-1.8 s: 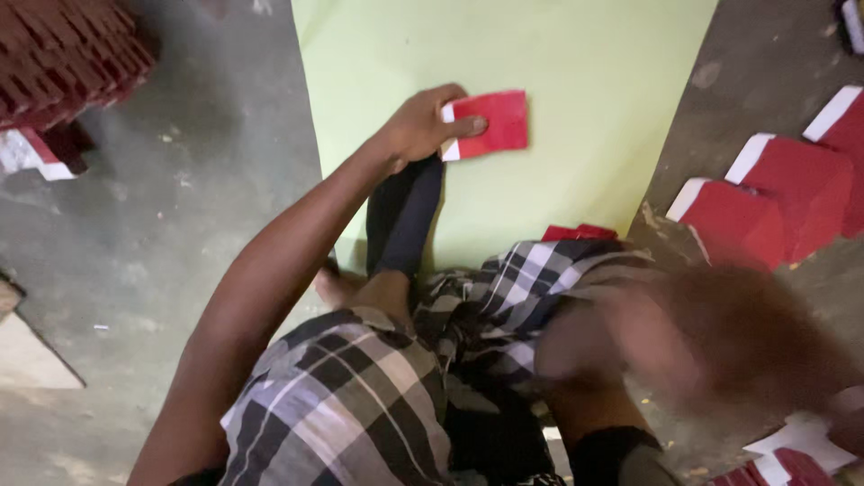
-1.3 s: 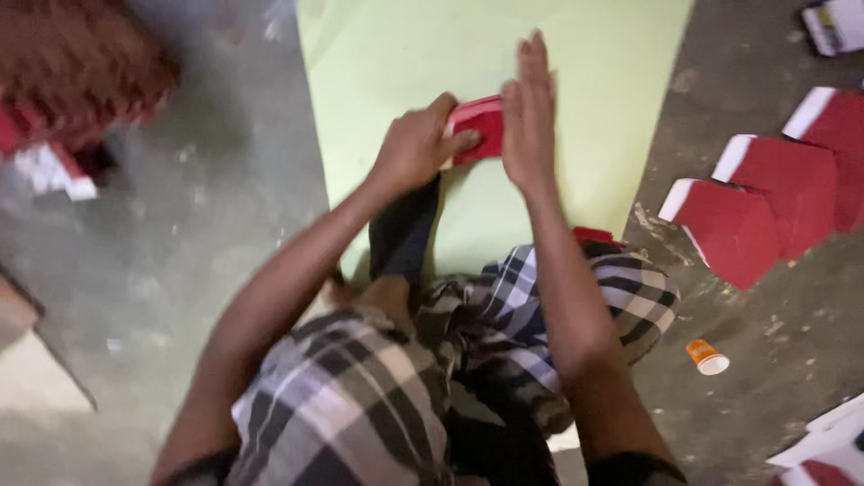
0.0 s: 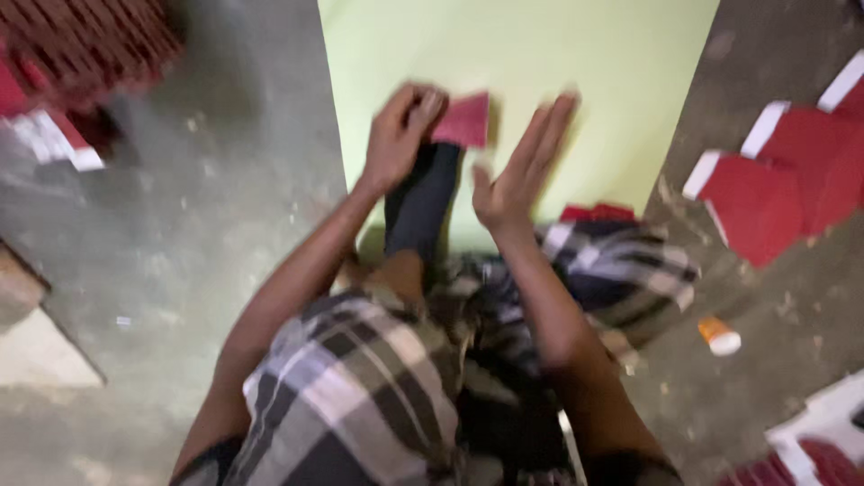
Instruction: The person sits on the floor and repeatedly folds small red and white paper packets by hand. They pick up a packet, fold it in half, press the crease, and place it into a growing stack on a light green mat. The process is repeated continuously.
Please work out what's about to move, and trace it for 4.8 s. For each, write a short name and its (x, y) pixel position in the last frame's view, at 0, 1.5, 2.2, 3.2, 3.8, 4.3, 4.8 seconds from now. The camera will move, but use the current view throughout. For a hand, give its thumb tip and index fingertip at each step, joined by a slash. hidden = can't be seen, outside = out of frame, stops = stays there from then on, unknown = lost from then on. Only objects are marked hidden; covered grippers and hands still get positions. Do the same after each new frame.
stack of red and white paper packets: (459, 119) (852, 175) (734, 197) (694, 315) (700, 349) (666, 333) (708, 343)
left hand: (437, 91)/(443, 95) (852, 191)/outside (728, 225)/(733, 182) (692, 330)/(690, 296) (686, 342)/(688, 326) (679, 349)/(687, 329) (706, 349)/(698, 335)
right hand: (482, 154)/(539, 91) outside (720, 337)/(759, 384) (745, 357)/(752, 318) (697, 354)/(799, 377) (665, 330)/(711, 332) (695, 347)/(709, 343)

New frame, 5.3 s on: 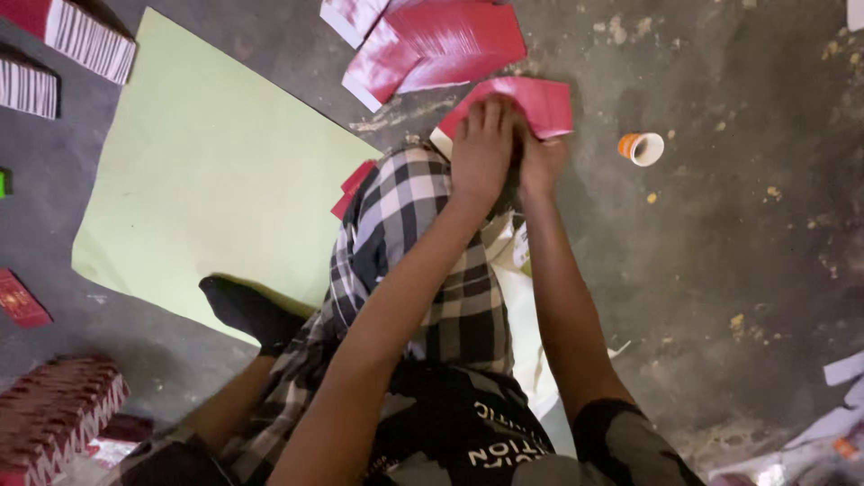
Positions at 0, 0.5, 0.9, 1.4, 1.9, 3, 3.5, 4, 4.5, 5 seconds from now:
stack of red and white paper packets: (513, 108) (498, 107) (508, 101) (502, 106) (492, 103) (452, 103) stops
stack of red and white paper packets: (70, 32) (70, 32) (70, 32) (70, 32) (70, 32) (70, 32) (70, 32) (97, 69) (227, 205) (237, 194)
left hand: (511, 122)/(511, 84) (500, 113)/(506, 90) (501, 117)/(513, 59) (488, 105)/(505, 57) (483, 112)/(492, 60) unknown
right hand: (518, 93)/(523, 82) (502, 91)/(518, 88) (509, 90)/(525, 84) (527, 98)/(529, 101) (538, 120)/(552, 134) (251, 252)/(249, 235) (249, 260)/(249, 239) (217, 213)/(225, 202) (227, 219)/(217, 201) (234, 212)/(230, 183)

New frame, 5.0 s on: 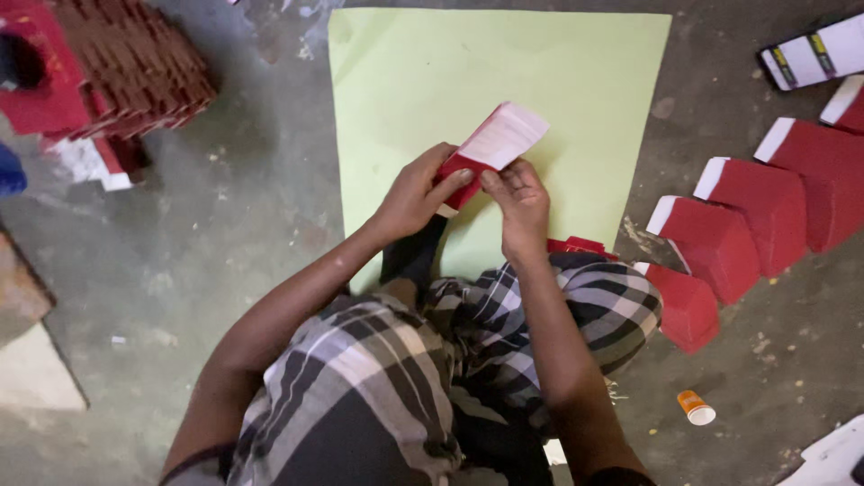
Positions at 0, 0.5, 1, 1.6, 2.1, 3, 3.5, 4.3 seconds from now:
stack of red and white paper packets: (486, 155) (473, 140) (484, 152) (565, 176) (515, 184) (526, 196) (489, 180) (483, 191)
left hand: (465, 172)/(461, 158) (439, 159)/(440, 142) (464, 175)/(474, 159) (496, 222)/(521, 207) (480, 218)/(490, 207) (500, 209)/(508, 191) (463, 175)/(469, 156) (455, 208)/(469, 177)
right hand: (490, 177)/(508, 155) (448, 173)/(472, 130) (485, 176)/(492, 177) (522, 237)/(533, 233) (510, 221)/(522, 229) (515, 204)/(518, 203) (527, 216)/(519, 204) (543, 202)/(533, 193)

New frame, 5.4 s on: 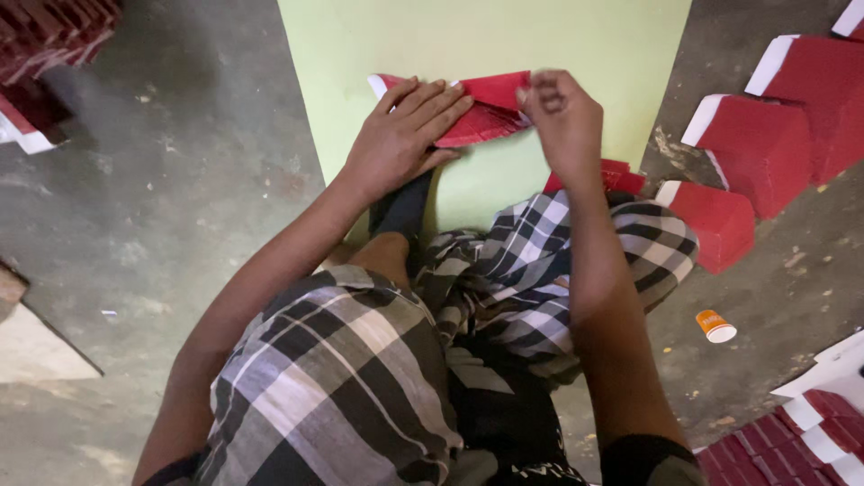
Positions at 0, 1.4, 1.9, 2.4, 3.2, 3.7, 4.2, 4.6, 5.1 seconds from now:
left hand: (458, 154)/(468, 95) (460, 161)/(464, 94) (457, 163)/(461, 96) (458, 159)/(462, 99) (449, 157)/(456, 95) (453, 156)/(452, 97) (452, 154)/(451, 90) (450, 159)/(450, 94) (449, 161)/(446, 97)
right hand: (519, 92)/(527, 81) (514, 96)/(522, 86) (505, 97)/(515, 79) (506, 96)/(510, 81) (497, 93)/(505, 74) (499, 88)/(503, 75) (488, 96)/(499, 66) (491, 92)/(502, 73) (492, 88)/(503, 72)

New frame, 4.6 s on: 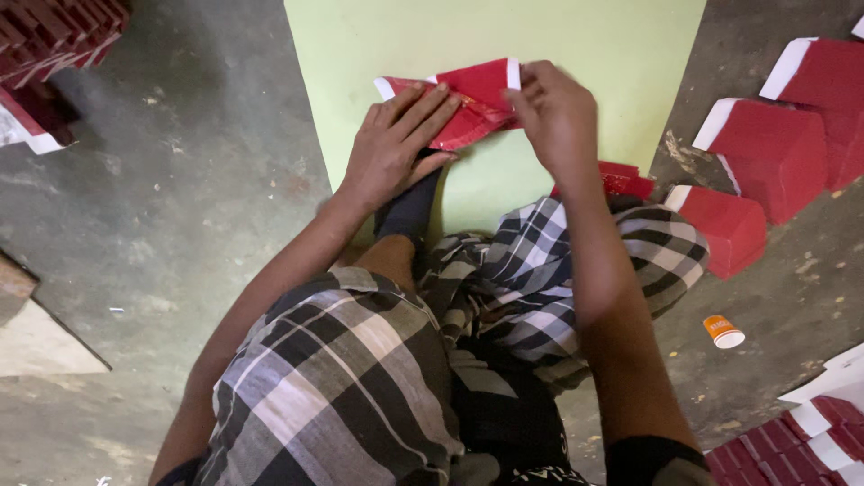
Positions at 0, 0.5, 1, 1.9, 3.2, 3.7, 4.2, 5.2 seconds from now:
stack of red and white paper packets: (463, 101) (460, 101) (455, 103) (453, 98) (451, 94) stops
left hand: (456, 161)/(456, 96) (454, 163)/(451, 98) (452, 164)/(449, 101) (449, 160)/(444, 97) (447, 158)/(437, 94) (447, 159)/(434, 94) (448, 156)/(436, 93) (444, 155)/(424, 88)
right hand: (498, 94)/(509, 74) (499, 90)/(511, 73) (488, 92)/(499, 68) (487, 86)/(495, 60) (484, 84)/(493, 65) (472, 87)/(483, 60) (478, 83)/(489, 61) (468, 80)/(480, 57)

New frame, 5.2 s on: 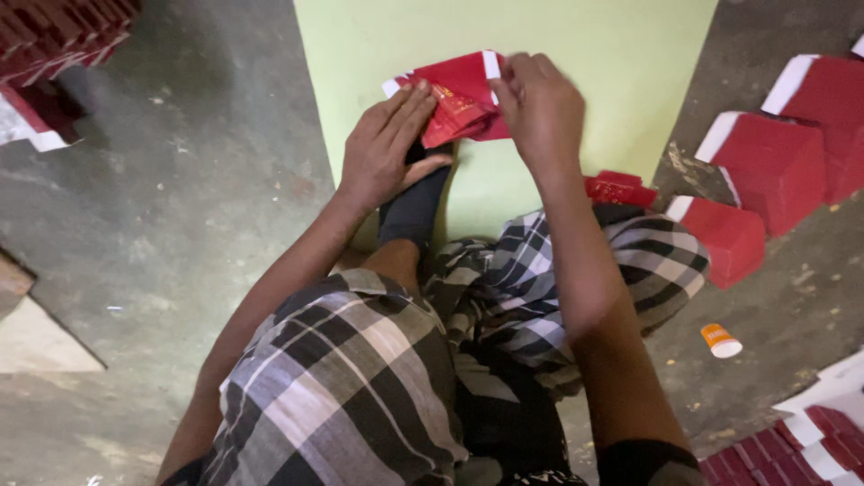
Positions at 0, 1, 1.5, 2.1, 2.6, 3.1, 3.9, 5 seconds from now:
stack of red and white paper packets: (455, 97) (449, 95) (452, 94) (448, 92) (448, 92) (459, 87) (489, 96) (496, 105)
left hand: (450, 162)/(433, 96) (447, 160)/(426, 92) (445, 158)/(425, 93) (446, 164)/(418, 94) (442, 155)/(417, 86) (448, 108)/(431, 54) (480, 113)/(466, 48) unknown
right hand: (476, 88)/(489, 66) (464, 89)/(478, 66) (462, 90)/(474, 66) (468, 89)/(478, 65) (462, 88)/(477, 69) (472, 105)/(479, 77) (524, 120)/(551, 106) (544, 76)/(553, 62)

